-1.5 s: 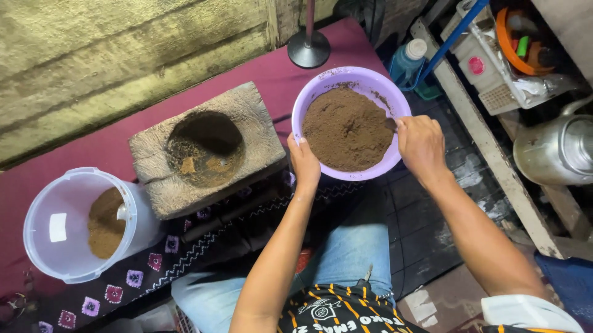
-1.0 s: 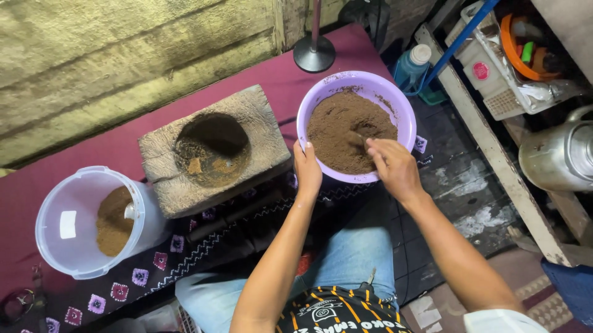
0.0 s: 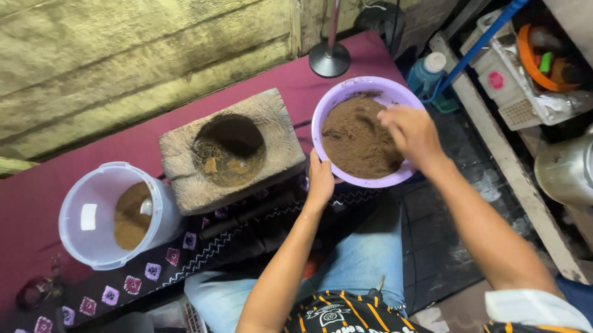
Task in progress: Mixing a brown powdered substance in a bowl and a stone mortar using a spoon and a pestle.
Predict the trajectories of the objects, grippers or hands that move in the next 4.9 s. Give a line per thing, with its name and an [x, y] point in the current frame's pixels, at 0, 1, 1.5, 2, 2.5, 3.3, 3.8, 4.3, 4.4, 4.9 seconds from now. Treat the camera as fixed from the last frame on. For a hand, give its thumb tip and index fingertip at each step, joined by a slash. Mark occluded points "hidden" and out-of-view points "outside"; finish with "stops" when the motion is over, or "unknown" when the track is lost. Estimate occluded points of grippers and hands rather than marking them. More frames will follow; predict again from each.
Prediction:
small metal spoon: [380, 121] [380, 133] [379, 141] [384, 153] [357, 151] [377, 136] [357, 152] [372, 123] [361, 129] [368, 104]
right hand: [385, 122]/[380, 119] [389, 137]/[385, 134] [390, 148]/[387, 146] [394, 165]/[390, 162] [363, 163]/[360, 160] [381, 144]/[378, 141] [365, 157]/[361, 155] [374, 134]/[370, 132] [367, 142]/[364, 138] [377, 114]/[373, 113]

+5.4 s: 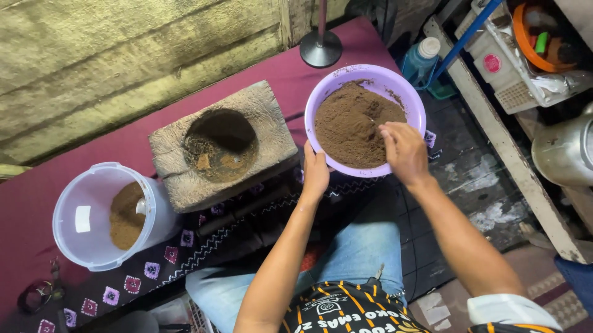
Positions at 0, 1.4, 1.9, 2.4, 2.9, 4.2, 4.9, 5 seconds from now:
small metal spoon: [378, 127] [376, 162] [391, 136] [373, 132] [379, 85] [371, 123] [342, 124] [360, 125]
right hand: [383, 133]/[379, 129] [386, 170]/[383, 166] [410, 143]/[402, 147] [380, 143]/[376, 140] [394, 83]/[391, 83] [381, 132]/[377, 129] [353, 132]/[350, 132] [370, 134]/[367, 132]

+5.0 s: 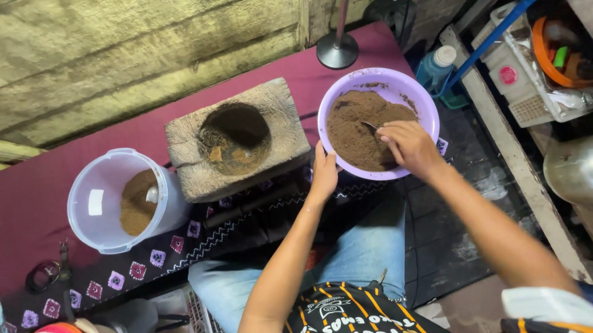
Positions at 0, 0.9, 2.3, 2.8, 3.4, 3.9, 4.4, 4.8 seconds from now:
small metal spoon: [372, 128] [365, 139] [359, 150] [393, 123] [419, 119] [378, 130] [370, 153] [368, 163]
right hand: [383, 137]/[380, 134] [376, 147]/[372, 147] [370, 158]/[365, 155] [395, 128]/[396, 121] [426, 122]/[426, 125] [383, 141]/[381, 131] [379, 161]/[374, 153] [380, 168]/[375, 164]

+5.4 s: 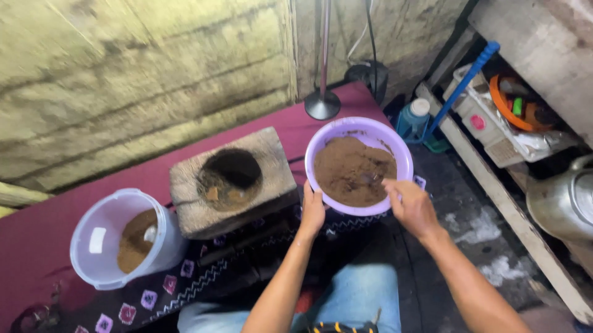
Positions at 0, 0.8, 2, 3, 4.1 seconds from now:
small metal spoon: [380, 183] [379, 136] [363, 171] [357, 180] [386, 146]
right hand: [388, 188]/[384, 186] [390, 139]/[387, 137] [369, 177]/[367, 173] [367, 186]/[363, 183] [391, 153]/[392, 153]

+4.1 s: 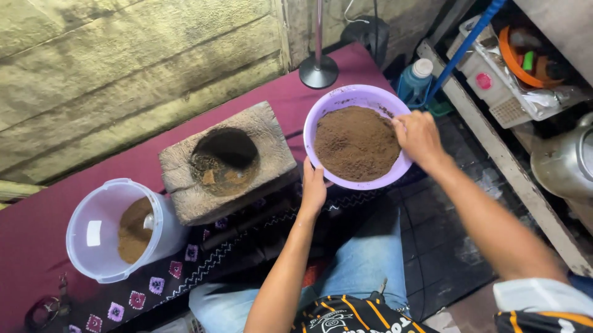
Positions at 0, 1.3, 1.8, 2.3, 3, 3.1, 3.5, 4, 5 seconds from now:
small metal spoon: [389, 115] [380, 174] [376, 142] [371, 129] [360, 159] [374, 161] [389, 154] [373, 157] [395, 117]
right hand: [394, 122]/[395, 121] [395, 181]/[391, 179] [377, 148]/[374, 148] [380, 132]/[378, 130] [369, 164]/[366, 160] [389, 170]/[384, 168] [399, 157]/[396, 158] [376, 164]/[374, 161] [400, 118]/[403, 118]

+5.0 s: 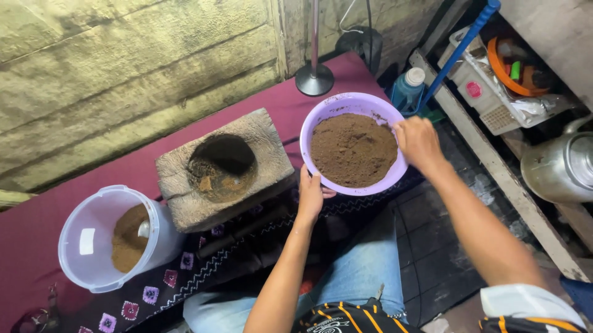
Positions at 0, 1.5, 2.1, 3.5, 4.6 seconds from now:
small metal spoon: [389, 125] [332, 162] [359, 164] [360, 160] [368, 147]
right hand: [395, 126]/[397, 126] [342, 174]/[339, 172] [377, 174]/[371, 171] [367, 166]/[365, 163] [375, 155]/[370, 154]

